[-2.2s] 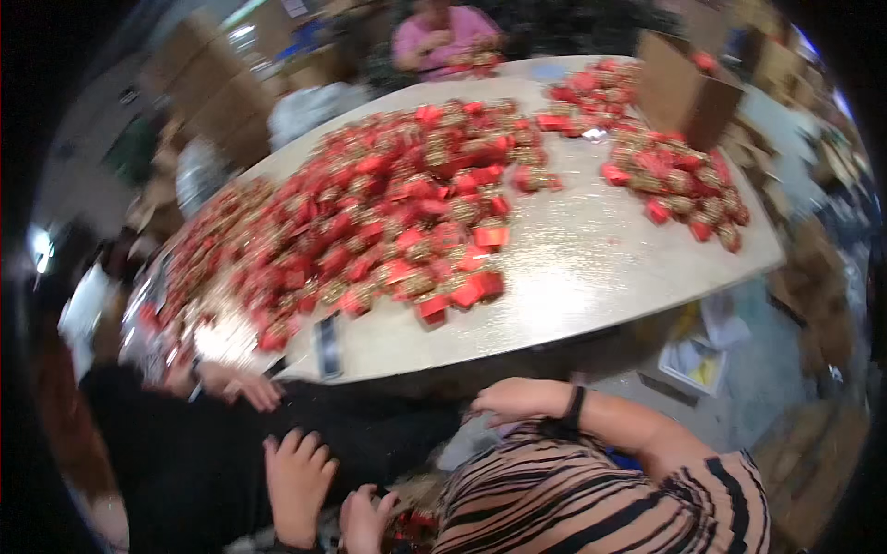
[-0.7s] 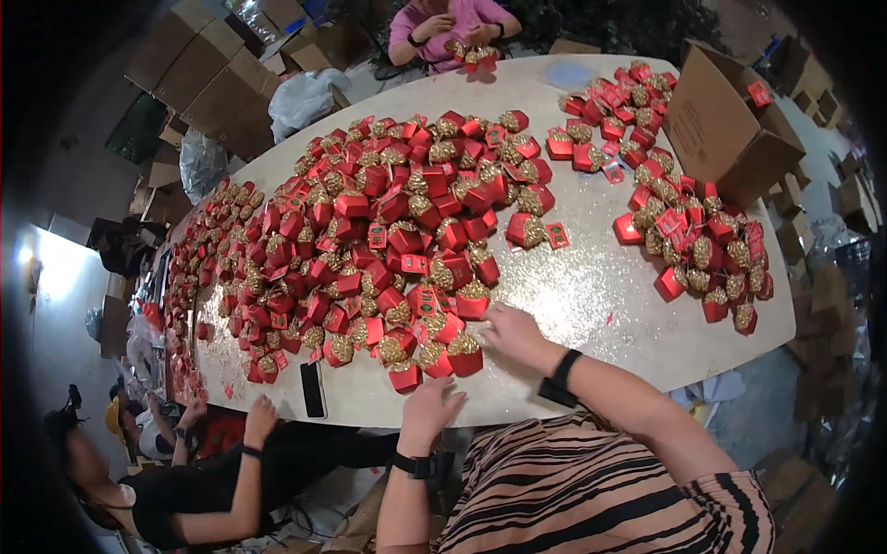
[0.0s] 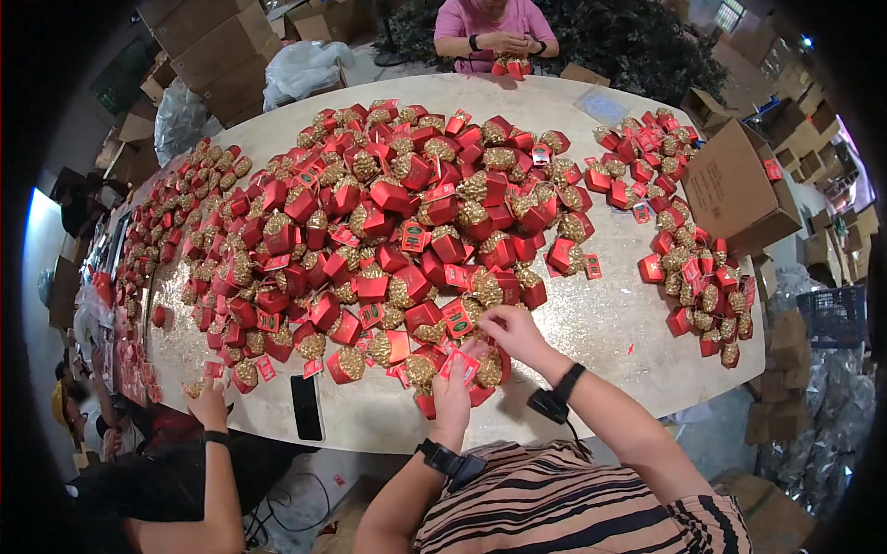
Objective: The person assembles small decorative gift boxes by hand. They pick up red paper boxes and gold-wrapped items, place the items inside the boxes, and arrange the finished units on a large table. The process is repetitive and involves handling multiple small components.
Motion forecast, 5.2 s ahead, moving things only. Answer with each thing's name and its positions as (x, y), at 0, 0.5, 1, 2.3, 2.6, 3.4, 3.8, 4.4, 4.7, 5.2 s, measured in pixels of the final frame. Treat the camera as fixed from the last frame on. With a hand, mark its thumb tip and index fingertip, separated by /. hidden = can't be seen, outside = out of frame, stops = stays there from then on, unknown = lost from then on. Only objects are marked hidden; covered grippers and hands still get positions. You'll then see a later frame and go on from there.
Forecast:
bunch of red and gold ornaments: (471, 374) (461, 378) (462, 392) (505, 365) (505, 360) (504, 358) (501, 369) (500, 393) (493, 397) (481, 381)
left hand: (458, 356)/(471, 343) (459, 379)/(443, 356) (450, 378)/(450, 360) (520, 344)/(518, 339) (520, 341)/(519, 340) (503, 342)/(499, 344) (504, 353)/(500, 350) (498, 396)/(499, 383) (490, 401)/(483, 386) (475, 390)/(472, 385)
right hand: (483, 328)/(482, 317) (471, 353)/(465, 349) (460, 285)/(469, 272) (556, 338)/(547, 332) (557, 337)/(546, 334) (553, 332)/(548, 326) (557, 345)/(557, 341) (493, 355)/(492, 346) (499, 287)/(501, 278) (500, 326)/(498, 317)

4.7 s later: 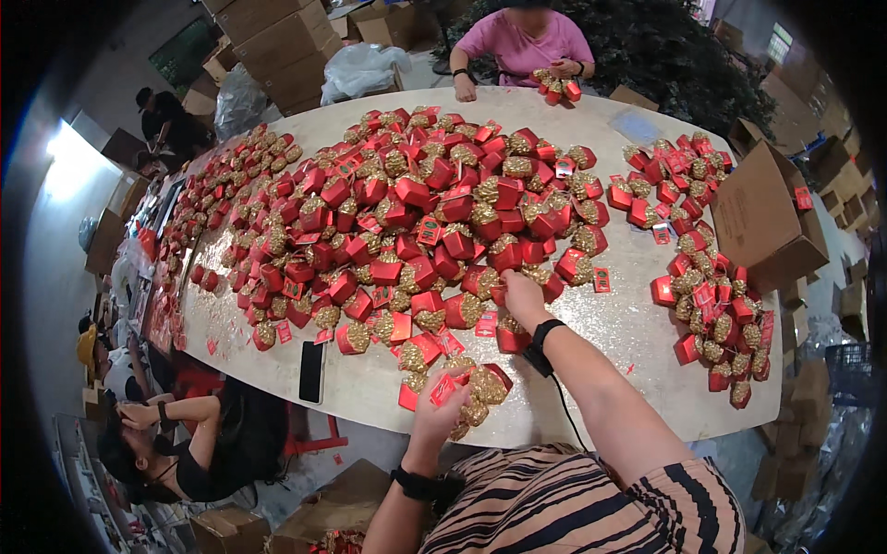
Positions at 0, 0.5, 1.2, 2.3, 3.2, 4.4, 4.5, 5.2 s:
bunch of red and gold ornaments: (478, 392) (467, 373) (443, 387) (500, 378) (510, 380) (507, 390) (508, 390) (494, 387)
left hand: (465, 389)/(462, 375) (453, 377)/(452, 373) (437, 360)/(433, 359) (485, 329)/(484, 317) (485, 335)/(487, 330) (487, 338)/(493, 323) (489, 339)/(495, 324) (493, 331)/(496, 325)
right hand: (502, 290)/(505, 282) (490, 323)/(489, 314) (541, 286)/(535, 290) (521, 322)/(516, 318) (524, 338)/(514, 321) (535, 345)/(538, 347) (536, 345)/(538, 347) (563, 347)/(561, 348)

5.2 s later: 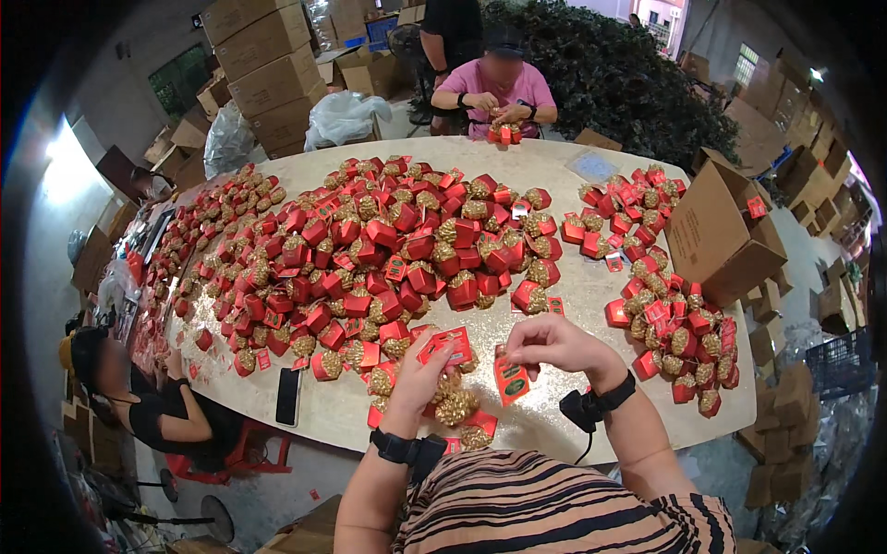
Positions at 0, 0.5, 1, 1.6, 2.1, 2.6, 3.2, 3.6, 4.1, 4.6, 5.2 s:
bunch of red and gold ornaments: (453, 395) (469, 398) (403, 397) (398, 412) (443, 417) (447, 402) (459, 399) (434, 376) (428, 373) (464, 376) (493, 387)
left hand: (452, 344)/(455, 340) (460, 361)/(463, 341) (377, 364)/(388, 369) (387, 400)/(376, 385) (440, 369)/(435, 354) (429, 332)/(435, 319) (442, 342)/(444, 321) (393, 316)/(407, 310) (379, 318)/(399, 314) (433, 313)/(444, 302) (477, 328)/(480, 332)
right hand: (510, 352)/(509, 355) (478, 347)/(479, 346) (461, 426)/(465, 419) (459, 435)/(456, 433) (431, 358)/(432, 344) (437, 368)/(409, 315) (438, 363)/(414, 321) (471, 340)/(459, 281) (458, 345)/(450, 302) (624, 319)/(623, 306) (588, 417)/(588, 416)

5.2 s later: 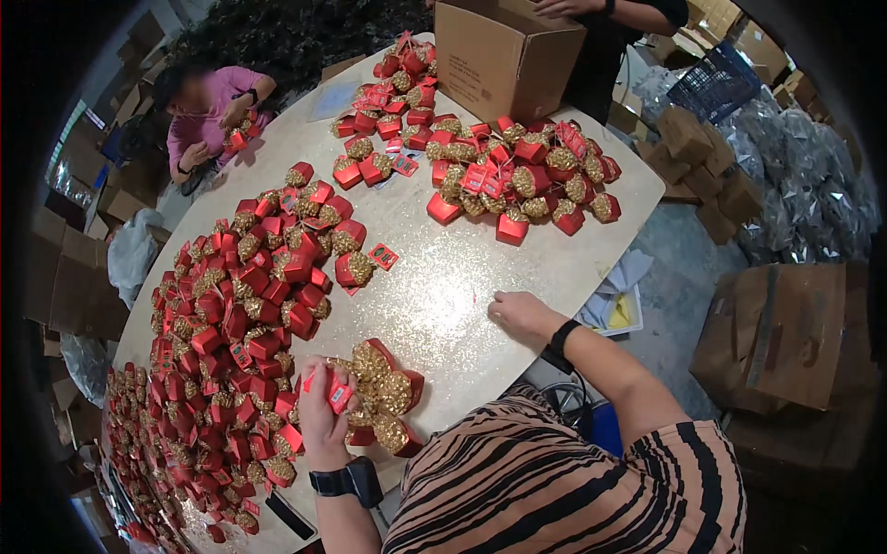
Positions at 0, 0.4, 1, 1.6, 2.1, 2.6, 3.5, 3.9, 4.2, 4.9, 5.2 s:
bunch of red and gold ornaments: (377, 395) (379, 404) (392, 400) (399, 389) (384, 402) (385, 397) (390, 395) (400, 385) (395, 360) (407, 366) (405, 363)
thin tie string: hidden (472, 298) (476, 300) (450, 310) (356, 361) (356, 354) (368, 350) (371, 338) (409, 328) (387, 340) (394, 333)
left hand: (316, 364)/(323, 363) (338, 372)/(338, 356) (354, 370)/(357, 361) (370, 359)/(369, 347) (363, 358)/(365, 349) (370, 361)/(371, 361) (380, 358)/(380, 344) (376, 350)/(377, 343) (384, 338)/(385, 337) (383, 351)/(388, 354) (380, 350)/(383, 353)
right hand: (500, 318)/(500, 317) (469, 301)/(471, 300) (482, 306)/(478, 301) (434, 306)/(437, 306) (366, 366)/(369, 356) (364, 358)/(368, 352) (361, 346)/(364, 345) (371, 334)/(376, 334) (436, 319)/(437, 316) (394, 335)/(394, 331) (412, 310)/(412, 307)

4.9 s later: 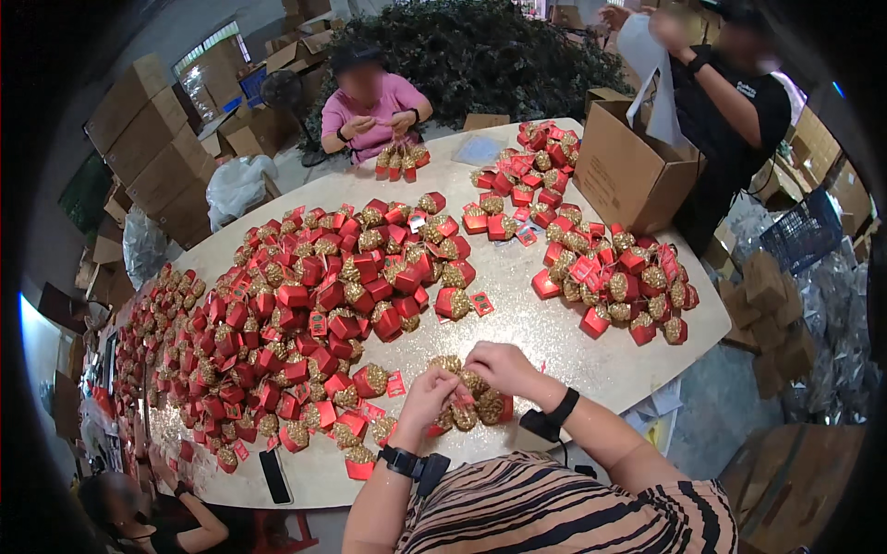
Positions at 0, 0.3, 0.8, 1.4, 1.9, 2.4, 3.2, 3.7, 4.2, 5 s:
bunch of red and gold ornaments: (471, 396) (469, 394) (469, 395) (466, 398) (466, 389) (460, 392) (456, 398) (470, 383) (600, 276) (580, 282)
pair of red and gold ornaments: hidden hidden hidden hidden hidden (375, 380) (375, 380) (385, 390) (396, 400) (369, 422)
left hand: (455, 376)/(458, 380) (453, 375)/(453, 378) (458, 368)/(461, 370) (461, 373)/(465, 378) (447, 366)/(454, 368) (448, 369)/(456, 367) (452, 378)/(458, 384) (413, 362)/(417, 352) (373, 373)/(388, 412) (375, 440)/(355, 416)
right hand: (471, 367)/(472, 364) (495, 353)/(495, 351) (467, 369)/(471, 364) (467, 371)/(465, 370) (479, 368)/(481, 364) (467, 361)/(463, 364) (461, 373)/(451, 368) (528, 293)/(523, 299) (636, 237)/(630, 242) (525, 405)/(530, 387)

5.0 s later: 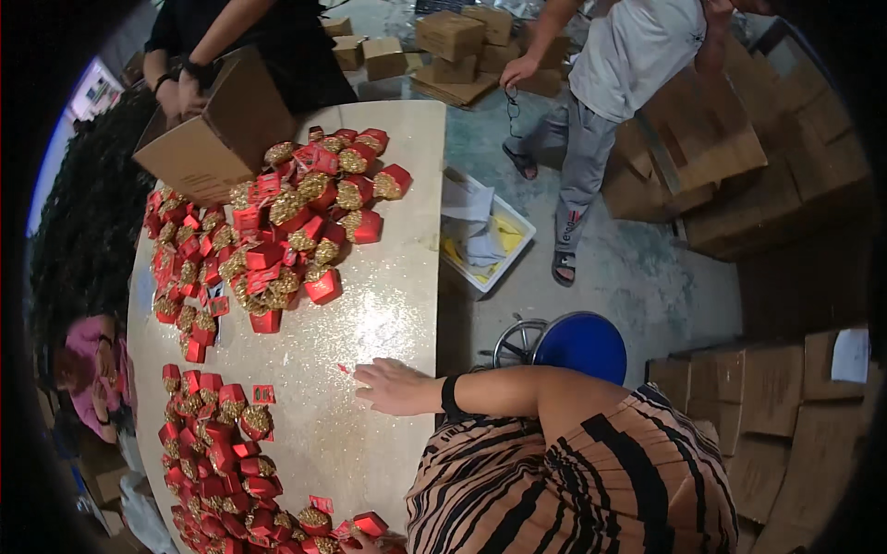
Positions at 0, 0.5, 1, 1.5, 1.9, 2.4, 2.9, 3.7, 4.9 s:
pair of red and gold ornaments: (353, 533) (348, 525) (334, 514) (324, 473) (353, 486) (362, 485) (336, 480) (336, 475) (352, 493)
left hand: (371, 537)/(344, 542) (359, 516)/(337, 531) (339, 498)/(325, 510) (316, 487)/(293, 472) (362, 509)/(325, 477) (332, 505)/(330, 481) (320, 500)/(321, 489) (315, 487)/(318, 483) (364, 503)/(357, 505)
right hand: (377, 406)/(362, 391) (395, 399)/(390, 397) (397, 404)/(398, 403) (384, 416)/(382, 415) (325, 455)/(333, 473) (341, 482)/(341, 490) (332, 478)/(330, 478) (322, 470)/(312, 475) (337, 489)/(331, 489)

